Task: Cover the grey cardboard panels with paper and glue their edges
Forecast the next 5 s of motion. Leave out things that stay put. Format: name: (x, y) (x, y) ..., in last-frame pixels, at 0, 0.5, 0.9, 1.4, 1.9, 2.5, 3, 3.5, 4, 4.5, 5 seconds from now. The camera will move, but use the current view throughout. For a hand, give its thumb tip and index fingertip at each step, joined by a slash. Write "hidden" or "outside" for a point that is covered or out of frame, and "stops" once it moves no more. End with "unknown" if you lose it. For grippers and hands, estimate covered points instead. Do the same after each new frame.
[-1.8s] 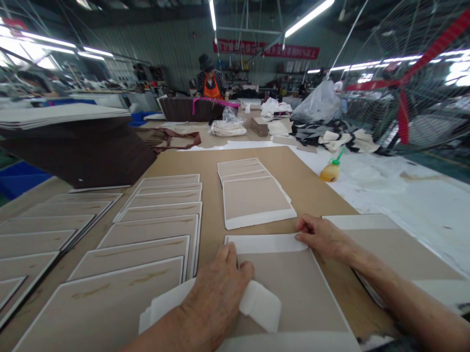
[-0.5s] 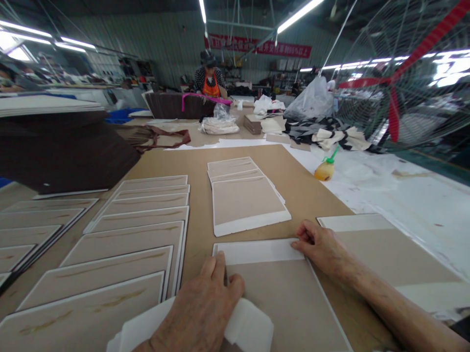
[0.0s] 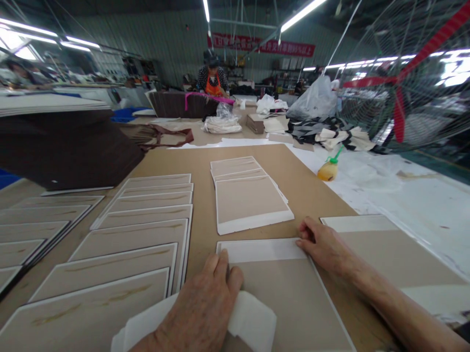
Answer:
grey panel with brown back: (285, 301) (285, 301) (285, 301) (273, 311) (452, 255) (418, 287) stops
grey panel with brown back: (251, 202) (251, 202) (251, 202) (251, 202) (251, 202) (251, 202) (253, 203) (252, 205) (265, 278) (269, 323) (269, 323)
bunch of white paper strips: (206, 318) (207, 310) (228, 296) (217, 258) (193, 235) (213, 255) (205, 250) (199, 261) (196, 338) outside (215, 330)
left hand: (219, 304)/(233, 279) (223, 292)/(232, 262) (215, 289)/(229, 280) (216, 263)/(231, 260) (215, 239)/(217, 232) (224, 258)/(223, 267) (231, 236)/(225, 229) (232, 238)/(225, 232) outside outside (251, 341)/(241, 318)
right hand: (303, 240)/(303, 236) (276, 280)/(273, 250) outside/(274, 309) outside/(291, 337) (466, 290)/(444, 280) (420, 303)/(406, 316) (284, 217)/(281, 213) (276, 216)/(278, 214) (319, 302)/(301, 283) (294, 329)/(287, 336) (262, 317)/(254, 279)

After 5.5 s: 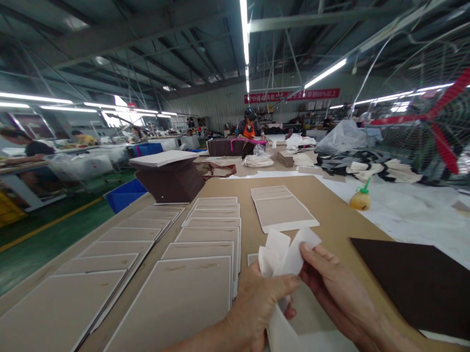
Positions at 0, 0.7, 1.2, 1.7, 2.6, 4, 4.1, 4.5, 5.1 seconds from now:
bunch of white paper strips: (273, 269) outside (234, 318) (235, 323) (233, 326) (232, 313) (233, 311) (236, 312) (238, 312)
white paper strip: (297, 252) (395, 256) (328, 250) (288, 260) (287, 262) (284, 261) stops
left hand: (300, 279)/(287, 266) outside (275, 309)/(272, 307) (277, 310)/(271, 301) (273, 307)/(269, 287) (262, 312)/(267, 287) (261, 312)/(267, 287) (255, 307)/(264, 289) (255, 300)/(264, 288)
right hand: (301, 244)/(295, 251) (339, 209)/(340, 206) (286, 237)/(292, 240) (261, 259)/(268, 258) (261, 261)/(267, 260) (309, 251)/(313, 249) stops

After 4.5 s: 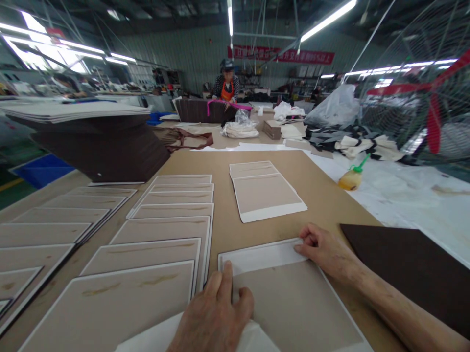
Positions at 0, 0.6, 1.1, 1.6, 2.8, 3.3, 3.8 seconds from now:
grey panel with brown back: (288, 301) (288, 301) (288, 301) (288, 301) (408, 280) (443, 278) (434, 285)
bunch of white paper strips: (198, 337) (201, 338) (191, 338) (190, 343) hidden (264, 292) (223, 273)
white paper strip: (263, 257) (262, 258) (265, 255) (262, 255) (399, 225) (424, 239) (405, 240)
left hand: (225, 325)/(239, 295) (225, 316)/(239, 294) (231, 337)/(241, 295) (221, 325)/(236, 295) unknown
right hand: (297, 246)/(301, 242) (298, 245)/(303, 242) (305, 235)/(299, 232) (302, 297)/(307, 254) outside/(438, 279) outside/(454, 276) (397, 278)/(365, 249)

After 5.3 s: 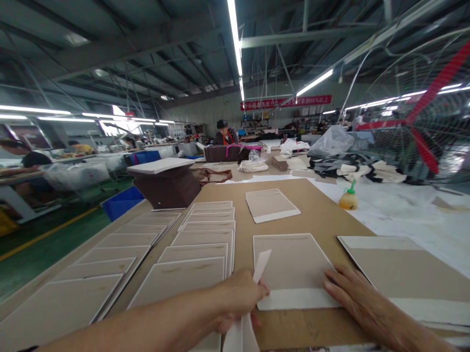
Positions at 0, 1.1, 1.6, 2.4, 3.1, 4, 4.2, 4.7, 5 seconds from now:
grey panel with brown back: (295, 269) (301, 288) stops
bunch of white paper strips: hidden (269, 278) (257, 268) (255, 258) (267, 268) (265, 265) (264, 272) (244, 289) (234, 297)
white paper strip: hidden hidden hidden hidden hidden (281, 237) (292, 243) (339, 237) (298, 242)
right hand: (339, 300)/(319, 288) (278, 249)/(286, 266) (274, 259)/(271, 265) (263, 286)/(254, 274) (274, 241)/(278, 258) (281, 241)/(277, 244) (306, 221)/(306, 222) (309, 220)/(314, 227) (268, 234)/(275, 240)

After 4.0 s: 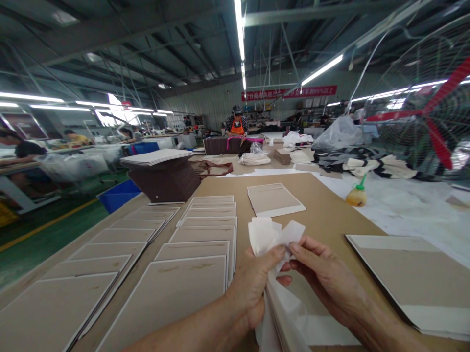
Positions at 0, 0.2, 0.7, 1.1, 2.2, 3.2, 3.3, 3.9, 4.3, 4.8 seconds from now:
bunch of white paper strips: (272, 269) (270, 278) (248, 292) (236, 300) (236, 298) (238, 292) stops
white paper strip: (291, 240) (303, 246) (355, 240) (308, 244) (284, 250) (289, 249) (289, 250) (288, 249) (287, 249) (284, 247)
left hand: (285, 246)/(277, 241) (293, 272)/(283, 265) unknown
right hand: (292, 245)/(287, 247) (320, 221)/(319, 222) (321, 220)/(324, 227) (274, 234)/(281, 239) (269, 246)/(272, 246) (316, 251)/(316, 247) (317, 253)/(318, 250) (316, 247)/(317, 245) (316, 247)/(316, 244) (285, 263)/(279, 247)

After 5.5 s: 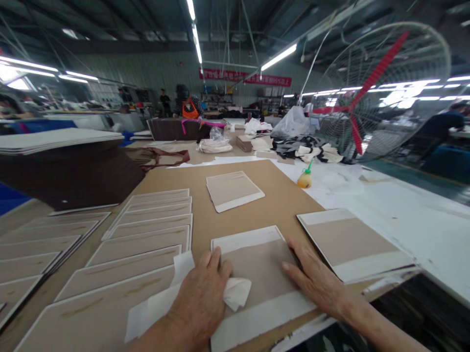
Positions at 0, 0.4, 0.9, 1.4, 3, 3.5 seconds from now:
grey panel with brown back: (261, 279) (261, 279) (267, 278) (271, 273) (266, 236) (378, 223)
bunch of white paper strips: (187, 295) (186, 292) (185, 296) (196, 275) (198, 258) (188, 242)
white paper strip: (246, 240) (246, 239) (247, 236) (252, 229) (236, 185) hidden
left hand: (212, 292)/(227, 272) (215, 292)/(225, 272) (214, 296)/(224, 272) (207, 287)/(225, 268) (208, 203)/(203, 210) (236, 252)/(222, 239)
right hand: (285, 266)/(289, 242) (284, 242)/(286, 230) (274, 241)/(273, 235) unknown

